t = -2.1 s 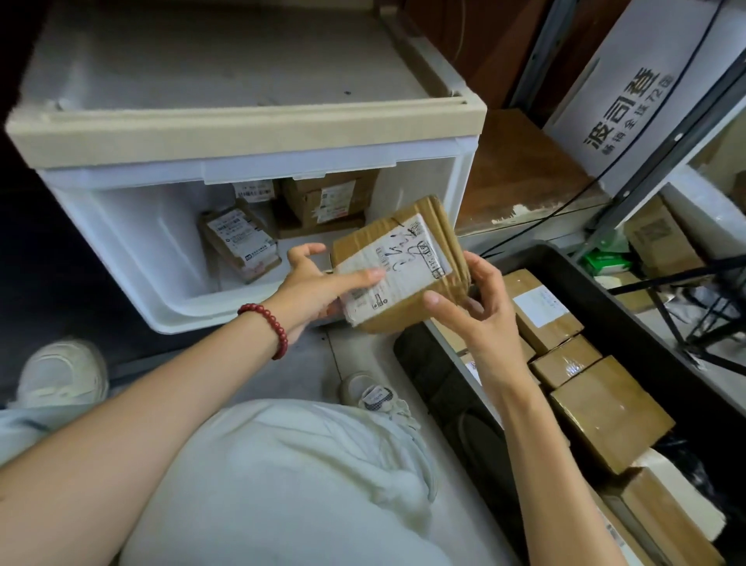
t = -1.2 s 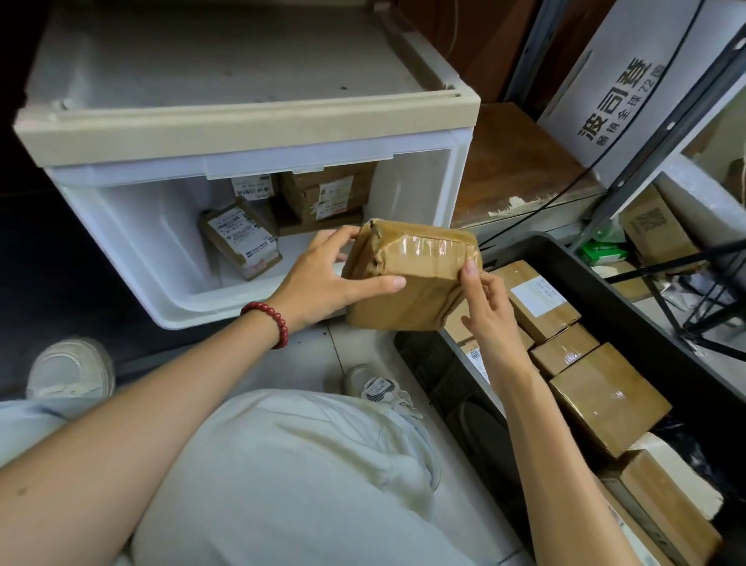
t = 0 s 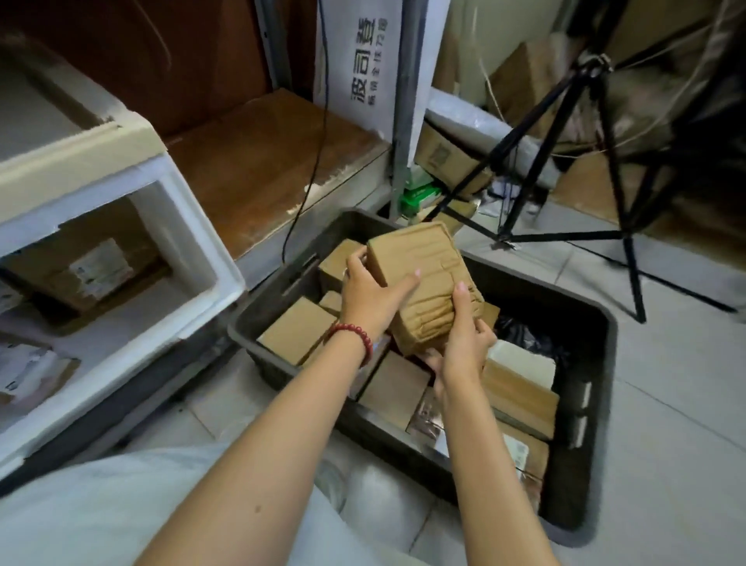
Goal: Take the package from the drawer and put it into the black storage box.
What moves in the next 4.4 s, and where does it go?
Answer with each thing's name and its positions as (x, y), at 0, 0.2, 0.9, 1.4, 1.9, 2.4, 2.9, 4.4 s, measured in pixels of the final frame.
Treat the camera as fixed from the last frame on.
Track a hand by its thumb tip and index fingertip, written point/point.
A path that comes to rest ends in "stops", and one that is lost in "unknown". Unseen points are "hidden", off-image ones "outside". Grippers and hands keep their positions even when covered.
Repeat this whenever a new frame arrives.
wrinkled square cardboard package: (424, 284) (475, 302) (554, 316) (558, 326) (553, 329) (552, 329) (548, 331) hidden
left hand: (421, 272)/(373, 248) (469, 293)/(429, 258) (540, 340)/(512, 296) (524, 345)/(535, 313) (503, 373)/(499, 330) (494, 371)/(496, 348) (499, 354)/(496, 330) (12, 402)/outside
right hand: (453, 286)/(461, 314) (506, 307)/(500, 331) (558, 340)/(589, 340) (551, 354)/(563, 340) (531, 365)/(560, 336) (530, 367)/(549, 336) (522, 355)/(546, 339) (59, 366)/(68, 328)

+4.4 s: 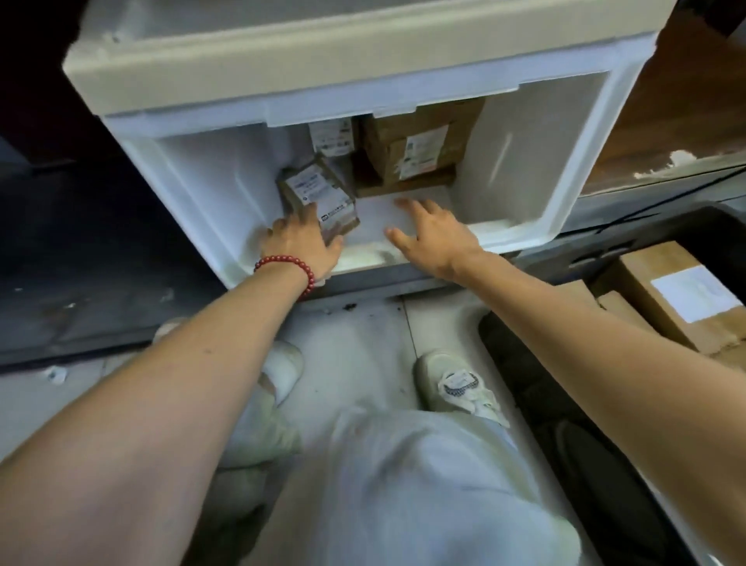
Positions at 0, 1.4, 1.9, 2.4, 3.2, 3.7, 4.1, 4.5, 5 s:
small cardboard package with red-printed tape: (318, 198) (362, 244) (538, 290) (671, 280) (695, 277) (716, 270) (708, 305) outside outside
left hand: (340, 234)/(313, 207) (358, 195)/(325, 203) (572, 322)/(517, 212) (660, 337)/(626, 234) (709, 322)/(646, 194) outside/(658, 206) outside/(667, 230) outside outside
right hand: (385, 225)/(397, 195) (404, 235)/(403, 230) (642, 276)/(610, 264) (733, 318)/outside outside outside outside outside outside

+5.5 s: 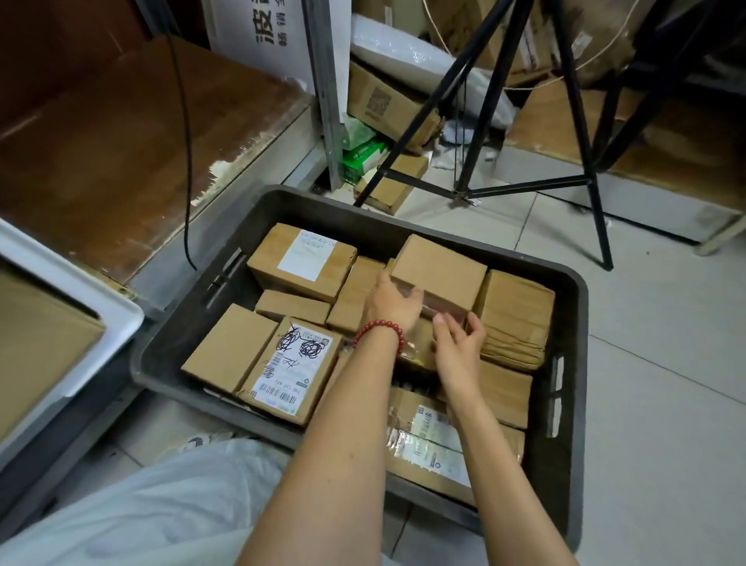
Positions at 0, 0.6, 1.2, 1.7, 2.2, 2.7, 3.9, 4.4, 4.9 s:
long cardboard package with handwriting on its label: (37, 350) (37, 350) (37, 350) (37, 350) (7, 342) (93, 361) (179, 345) (173, 327) (216, 328)
left hand: (418, 287)/(389, 267) (381, 311)/(360, 282) (64, 407)/(35, 386) outside outside outside outside/(37, 354) (92, 393)/(26, 349) (101, 393)/(88, 344)
right hand: (436, 315)/(466, 310) (423, 312)/(442, 285) (142, 393)/(137, 324) outside outside/(16, 276) (23, 413)/(113, 342) (211, 370)/(190, 334) (230, 360)/(223, 308) (269, 344)/(275, 298)

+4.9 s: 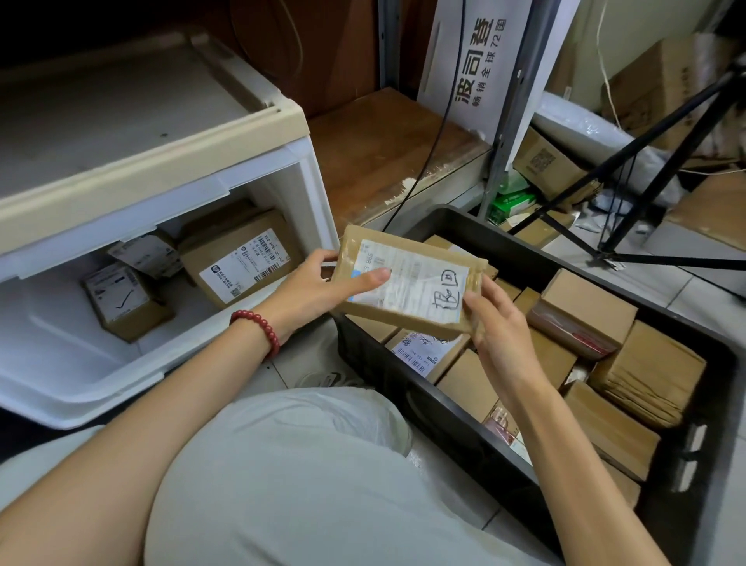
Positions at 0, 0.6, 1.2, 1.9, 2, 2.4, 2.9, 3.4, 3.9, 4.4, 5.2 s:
long cardboard package with handwriting on its label: (408, 281) (456, 288) (466, 264) (457, 245) stops
creased cardboard package with large printed label: (241, 258) (241, 258) (241, 258) (241, 258) (241, 258) (241, 258) (241, 258) (242, 258) (246, 256) (257, 261) (367, 289)
left hand: (388, 274)/(353, 257) (445, 272)/(409, 245) (452, 244)/(444, 225) (436, 265)/(426, 232) (427, 271)/(414, 237) (411, 241)/(399, 227) (236, 277)/(217, 245) (217, 281)/(169, 240) (235, 286)/(202, 274) (220, 284)/(193, 269) (310, 294)/(304, 243)
right hand: (468, 290)/(470, 265) (496, 306)/(517, 291) (489, 277)/(513, 270) (473, 271)/(494, 256) (469, 278)/(489, 259) (426, 273)/(444, 238) (291, 264)/(299, 222) (265, 271)/(274, 222) (242, 267)/(280, 240) (255, 272)/(297, 239) (397, 303)/(427, 286)

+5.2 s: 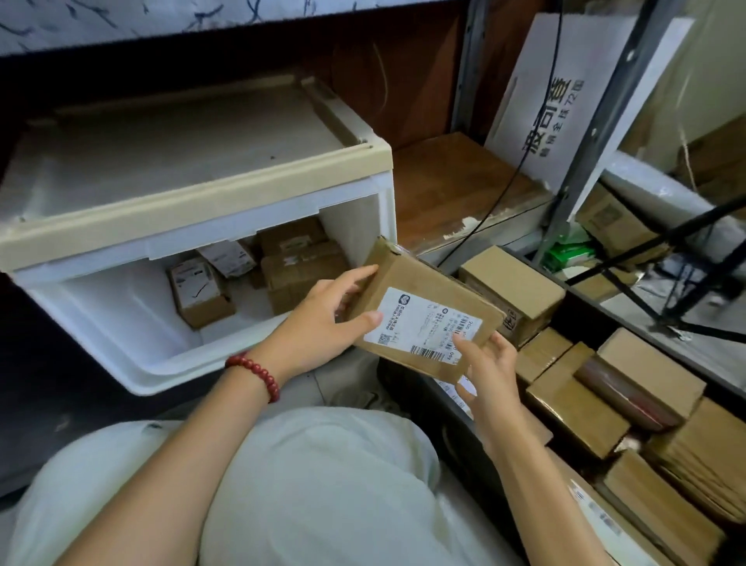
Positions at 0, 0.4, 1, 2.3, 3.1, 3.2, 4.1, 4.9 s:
creased cardboard package with large printed label: (424, 315) (393, 289) (426, 277) (493, 327) (476, 326) (477, 327) (494, 315) (494, 315)
left hand: (380, 310)/(379, 264) (365, 256)/(343, 235) (378, 231)/(357, 224) (476, 313)/(464, 262) (465, 312)/(462, 284) (466, 309)/(462, 284) (349, 302)/(332, 266) (295, 288)/(266, 272)
right hand: (454, 333)/(483, 321) (428, 326)/(457, 292) (431, 332)/(503, 275) (521, 341)/(534, 356) (475, 343)/(521, 336) (478, 340)/(522, 336) (382, 310)/(398, 276) (321, 287)/(340, 262)

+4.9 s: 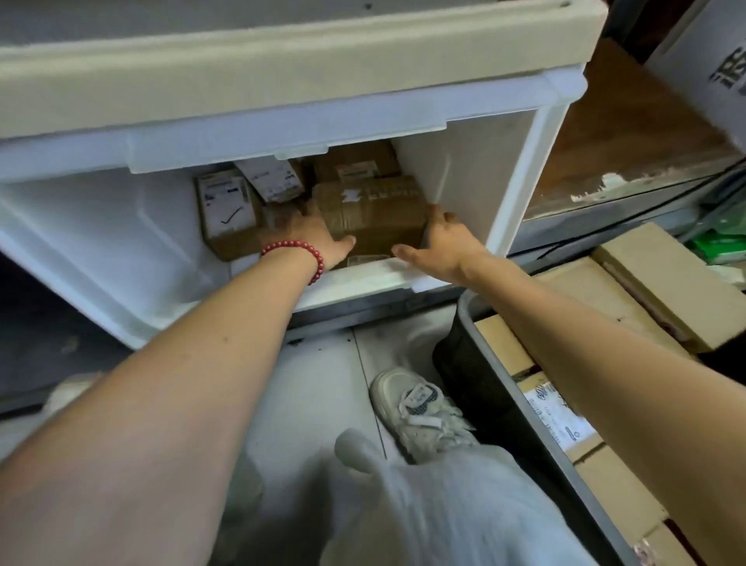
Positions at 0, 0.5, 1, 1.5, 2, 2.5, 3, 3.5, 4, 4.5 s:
worn cardboard package with white logo tape: (371, 216) (372, 215) (391, 194) (401, 218) (570, 280) (573, 262) (570, 275) (579, 261) (591, 289) (712, 322)
left hand: (357, 238)/(320, 208) (362, 225)/(344, 224) (376, 195)/(305, 170) (397, 239)/(276, 185) (572, 326)/(503, 207) (628, 271)/(551, 170) (540, 174)/(485, 219) (562, 146)/(530, 194) (599, 230)/(516, 227) outside/(722, 221)
right hand: (394, 245)/(423, 212) (388, 230)/(401, 219) (385, 186)/(429, 190) (427, 239)/(495, 219) (656, 348)/(728, 326) (659, 345)/(670, 309) outside (693, 346)/(664, 313) outside/(724, 324) outside

